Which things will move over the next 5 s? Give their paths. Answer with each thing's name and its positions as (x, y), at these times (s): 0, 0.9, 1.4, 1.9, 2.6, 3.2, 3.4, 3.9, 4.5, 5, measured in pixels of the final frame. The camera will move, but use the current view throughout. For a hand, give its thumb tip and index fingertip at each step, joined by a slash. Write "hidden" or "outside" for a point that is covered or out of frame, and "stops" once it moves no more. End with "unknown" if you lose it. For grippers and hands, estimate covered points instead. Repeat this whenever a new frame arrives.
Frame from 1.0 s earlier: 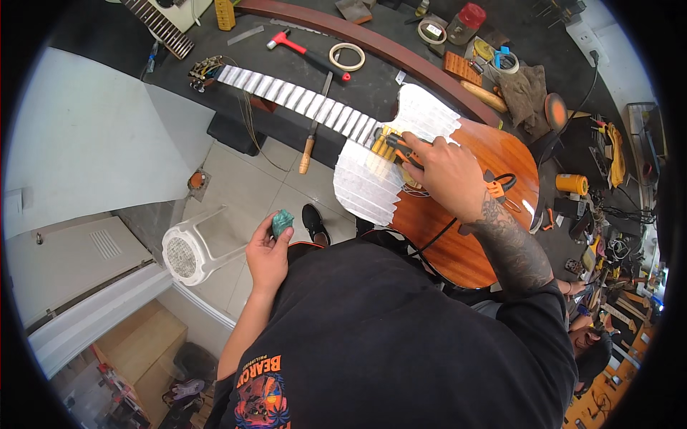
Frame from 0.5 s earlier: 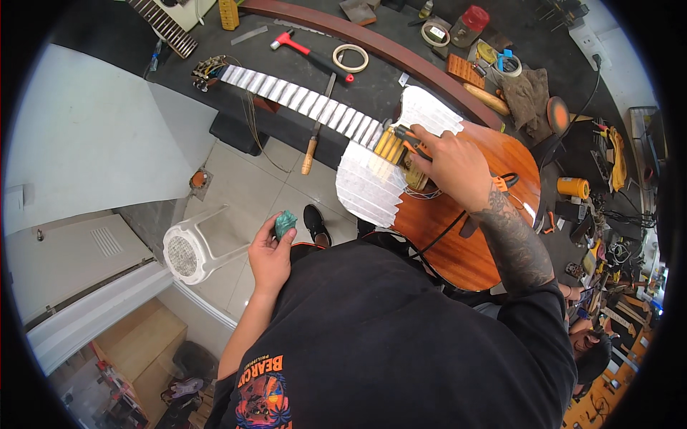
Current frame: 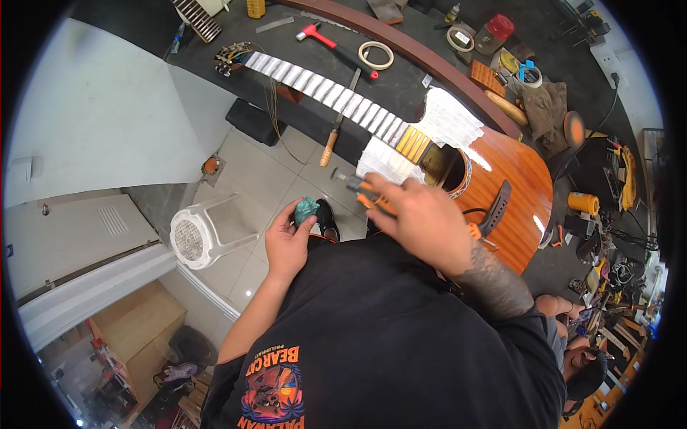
orange and black rotary tool: (378, 199) (379, 204) (433, 173) (436, 171) (443, 157) (388, 193) (354, 218) (355, 222) (437, 178) (437, 174)
right hand: (374, 210)/(373, 173) (369, 216)/(370, 186) (428, 184)/(432, 155) (431, 178)/(436, 151) (440, 166)/(444, 140) (382, 208)/(382, 172) (351, 231)/(353, 199) (352, 235)/(354, 205) (436, 188)/(438, 156) (436, 185)/(440, 155)

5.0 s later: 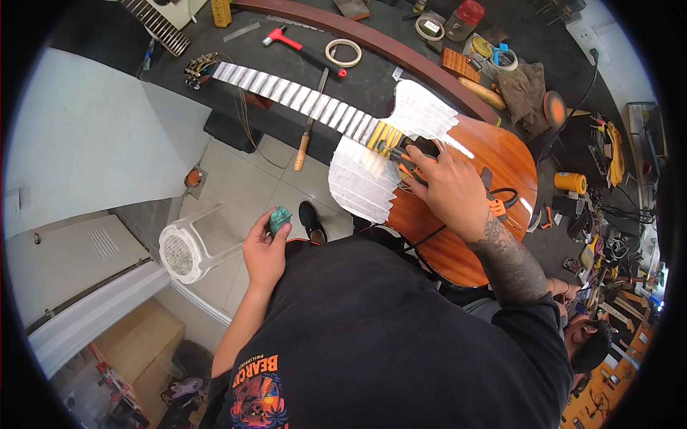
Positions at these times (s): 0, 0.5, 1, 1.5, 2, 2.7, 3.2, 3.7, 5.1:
orange and black rotary tool: (413, 168) (422, 160) (430, 147) (338, 220) (329, 226) (424, 173) (416, 177) (420, 167) (434, 188)
green polishing compound lump: (279, 219) (280, 219) (281, 219) (286, 216) (282, 219) (281, 221) (280, 222) (278, 222) (237, 186)
right hand: (413, 179)/(415, 149) (419, 168)/(420, 140) (424, 156)/(428, 130) (334, 232)/(332, 200) (329, 238)/(330, 209) (423, 185)/(426, 153) (415, 187)/(416, 156) (422, 182)/(423, 149) (423, 206)/(439, 182)

